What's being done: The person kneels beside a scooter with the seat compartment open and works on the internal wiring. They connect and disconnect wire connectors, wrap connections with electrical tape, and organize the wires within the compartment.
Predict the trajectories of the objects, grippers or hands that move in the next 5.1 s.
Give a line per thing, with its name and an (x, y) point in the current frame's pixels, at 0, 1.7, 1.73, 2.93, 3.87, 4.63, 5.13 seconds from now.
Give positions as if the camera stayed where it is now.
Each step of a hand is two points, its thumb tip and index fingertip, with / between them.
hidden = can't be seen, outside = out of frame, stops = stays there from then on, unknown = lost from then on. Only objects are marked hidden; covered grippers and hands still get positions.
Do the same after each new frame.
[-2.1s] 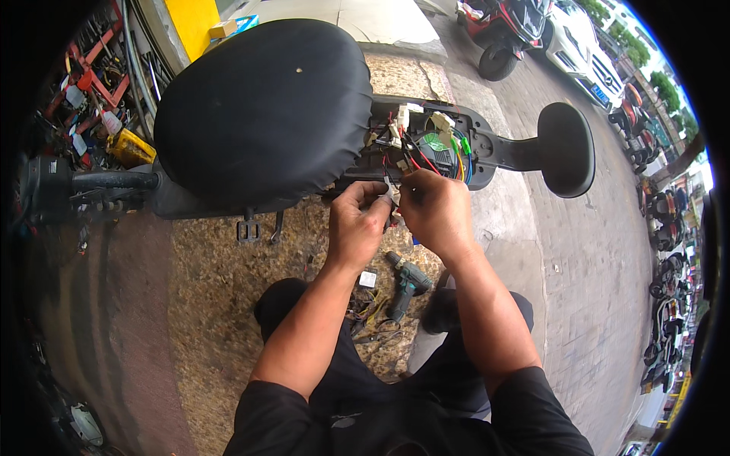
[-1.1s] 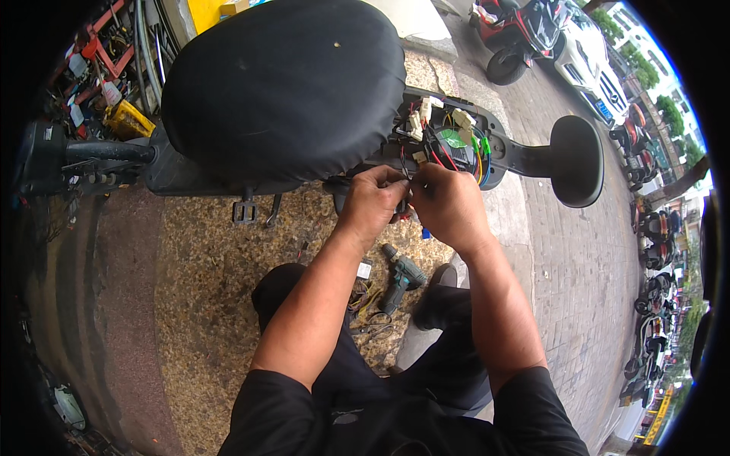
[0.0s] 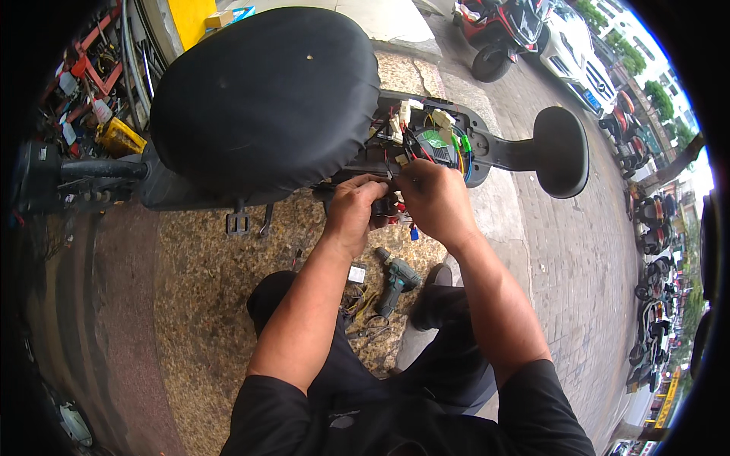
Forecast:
black electrical tape roll: (378, 210) (392, 235) (390, 236) (391, 249) (384, 249) (381, 275) (362, 300)
bundle of colored wires with connectors: (411, 157) (413, 166) (413, 167) (397, 168) (398, 169) (402, 169) (405, 172)
left hand: (383, 184)/(394, 185) (386, 198)/(394, 206) (385, 198)/(395, 207) (369, 171)/(360, 177) (373, 170)/(368, 177) (379, 172)/(369, 179) (381, 176)/(371, 181)
right hand: (401, 179)/(404, 182) (396, 246)/(394, 225) (397, 248)/(395, 226) (409, 266)/(416, 248) (406, 267)/(412, 248) (396, 285)/(402, 271) (382, 308)/(380, 302)

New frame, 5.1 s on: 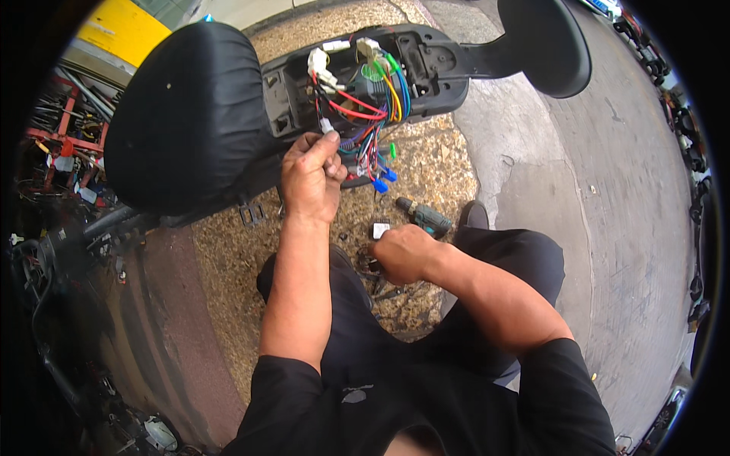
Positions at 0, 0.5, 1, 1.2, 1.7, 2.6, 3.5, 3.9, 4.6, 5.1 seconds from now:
black controller box with green label: (375, 82) (375, 82) (375, 82) (375, 82) (399, 79) (423, 38) (423, 67) (410, 100) (423, 55) (438, 50)
bundle of colored wires with connectors: (357, 121) (357, 119) (359, 117) (360, 119) (348, 101) (344, 62) (338, 92) (343, 111) (352, 100) (349, 71)
left hand: (332, 135)/(321, 143) (335, 135)/(327, 146) (320, 136)/(323, 148) (321, 139)/(328, 144) (308, 139)/(328, 132) (342, 98)/(303, 65) (334, 84)/(305, 64) (336, 88)/(310, 67) (356, 105)/(323, 60) (334, 89)/(305, 54)
right hand: (392, 268)/(391, 262) (401, 272)/(401, 267) (422, 162)/(429, 153) (413, 126)/(407, 84) (387, 108)/(387, 60) (385, 58)/(417, 21) (402, 96)/(412, 42) (409, 119)/(401, 75) (429, 83)/(422, 46) (427, 71)/(439, 26)

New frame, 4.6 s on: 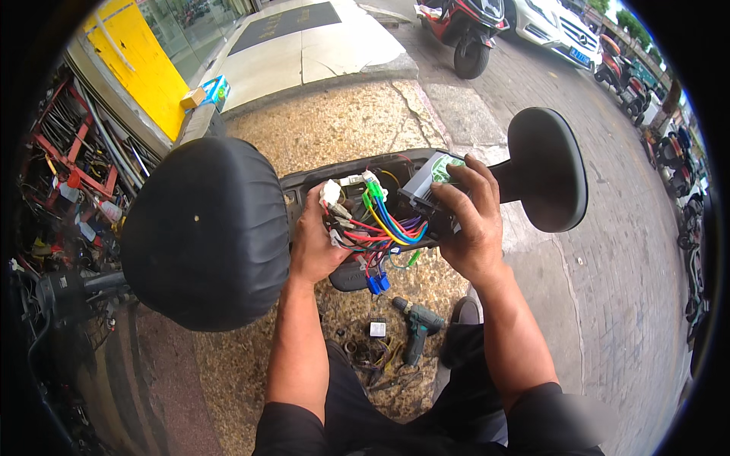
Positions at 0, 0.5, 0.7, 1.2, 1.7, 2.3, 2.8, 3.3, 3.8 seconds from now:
black controller box with green label: (433, 192) (448, 187) (443, 187) (458, 262) (415, 183) (413, 165) (386, 136) (398, 117) (415, 126)
bundle of colored wires with connectors: (364, 229) (363, 197) (360, 189) (374, 226) (333, 183) (338, 185) (338, 191) (336, 189) (348, 190)
left hand: (367, 235)/(338, 183) (348, 216)/(321, 172) (331, 215)/(315, 172) (334, 204)/(348, 186) (330, 230)/(341, 177) (352, 214)/(358, 193) (350, 219)/(365, 208) (346, 228)/(351, 172) (373, 212)/(377, 198)
right hand: (436, 217)/(435, 187) (436, 207)/(453, 165) (421, 210)/(447, 169) (454, 265)/(431, 223) (401, 137)/(390, 148) (450, 111)/(408, 116) (451, 103)/(416, 104) (445, 72)/(413, 89) (460, 80)/(432, 107)

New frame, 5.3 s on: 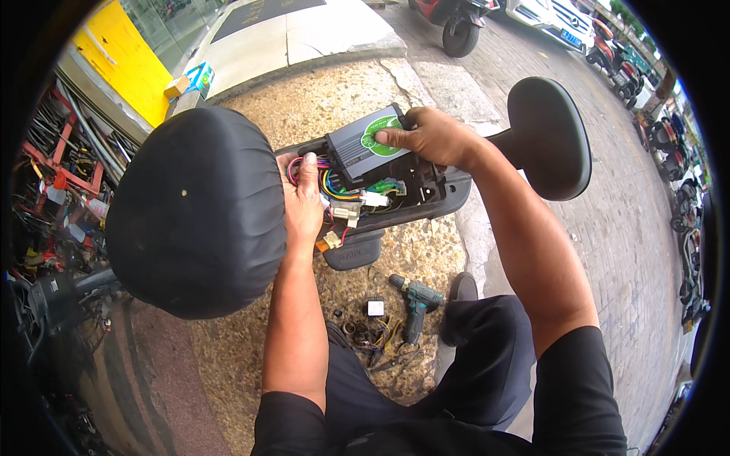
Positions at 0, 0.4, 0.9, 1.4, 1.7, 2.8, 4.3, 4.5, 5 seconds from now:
black controller box with green label: (370, 142) (367, 149) (367, 155) (360, 159) (356, 160) (362, 158) (367, 164) (366, 164) (356, 167)
bundle of colored wires with connectors: (331, 190) (333, 193) (338, 192) (348, 197) (351, 199) (379, 196) (369, 200) (370, 201) (335, 200)
left hand: (310, 152)/(303, 156) (313, 166)/(301, 151) (329, 183)/(297, 160) (347, 188)/(314, 168) (356, 196)/(319, 165) (366, 180)/(359, 126) (378, 187)/(365, 136) (375, 186)/(367, 135) (348, 223)/(304, 184)
right hand: (369, 140)/(401, 142) (372, 150)/(412, 152) (373, 156)/(418, 159) (365, 160)/(412, 163) (358, 165)/(400, 167) (430, 189)/(427, 186) (408, 189)/(410, 186) (399, 185)/(399, 176) (397, 180)/(396, 164)

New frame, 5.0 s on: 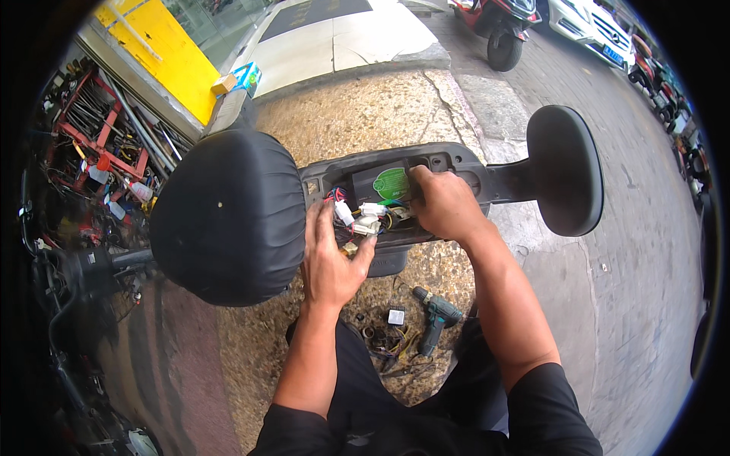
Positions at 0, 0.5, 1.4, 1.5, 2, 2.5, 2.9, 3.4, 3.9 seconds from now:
bundle of colored wires with connectors: (358, 215) (358, 213) (377, 207) (377, 206) (380, 212) (379, 211) (380, 212) (379, 211) (370, 214)
left hand: (368, 238)/(331, 199) (367, 235)/(335, 203) (381, 211)/(367, 187) (381, 210)/(366, 186) (384, 221)/(351, 182) (388, 223)/(354, 181) (382, 225)/(358, 183) (384, 226)/(358, 183) (362, 228)/(332, 180)
right hand: (420, 200)/(421, 185) (418, 198)/(419, 187) (415, 207)/(415, 199) (416, 206)/(415, 197) (443, 225)/(442, 203) (430, 221)/(429, 202) (426, 204)/(425, 188) (425, 193)/(428, 195) (427, 204)/(433, 184)

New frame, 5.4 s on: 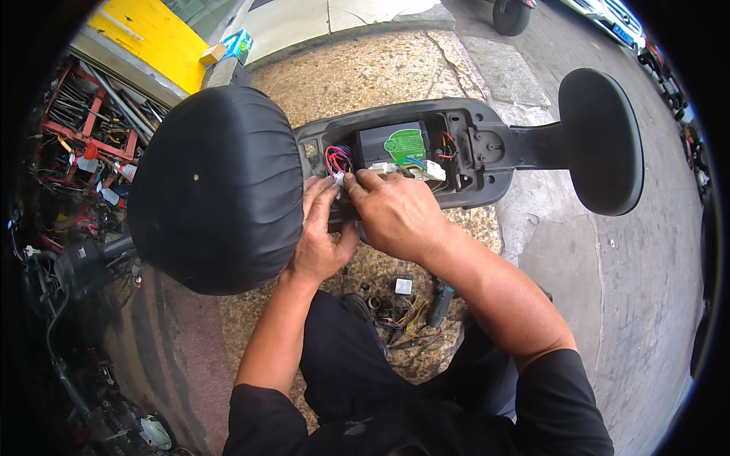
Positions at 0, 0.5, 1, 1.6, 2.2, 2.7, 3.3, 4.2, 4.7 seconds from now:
bundle of colored wires with connectors: (360, 170) (362, 172) (363, 171) (363, 176) (364, 175) (350, 174) (362, 175) (348, 159) (349, 176)
left hand: (351, 222)/(335, 184) (359, 232)/(343, 187) (357, 216)/(350, 168) (354, 227)/(345, 172) (354, 224)/(345, 172) (338, 209)/(334, 186) (339, 205)/(337, 194) (338, 200)/(330, 187) (368, 197)/(358, 185)
right hand: (366, 210)/(357, 180) (359, 217)/(359, 198) (364, 224)/(357, 200) (382, 228)/(370, 211) (370, 230)/(363, 209) (379, 202)/(376, 193) (395, 151)/(395, 133) (370, 182)/(371, 172) (370, 192)/(370, 182)

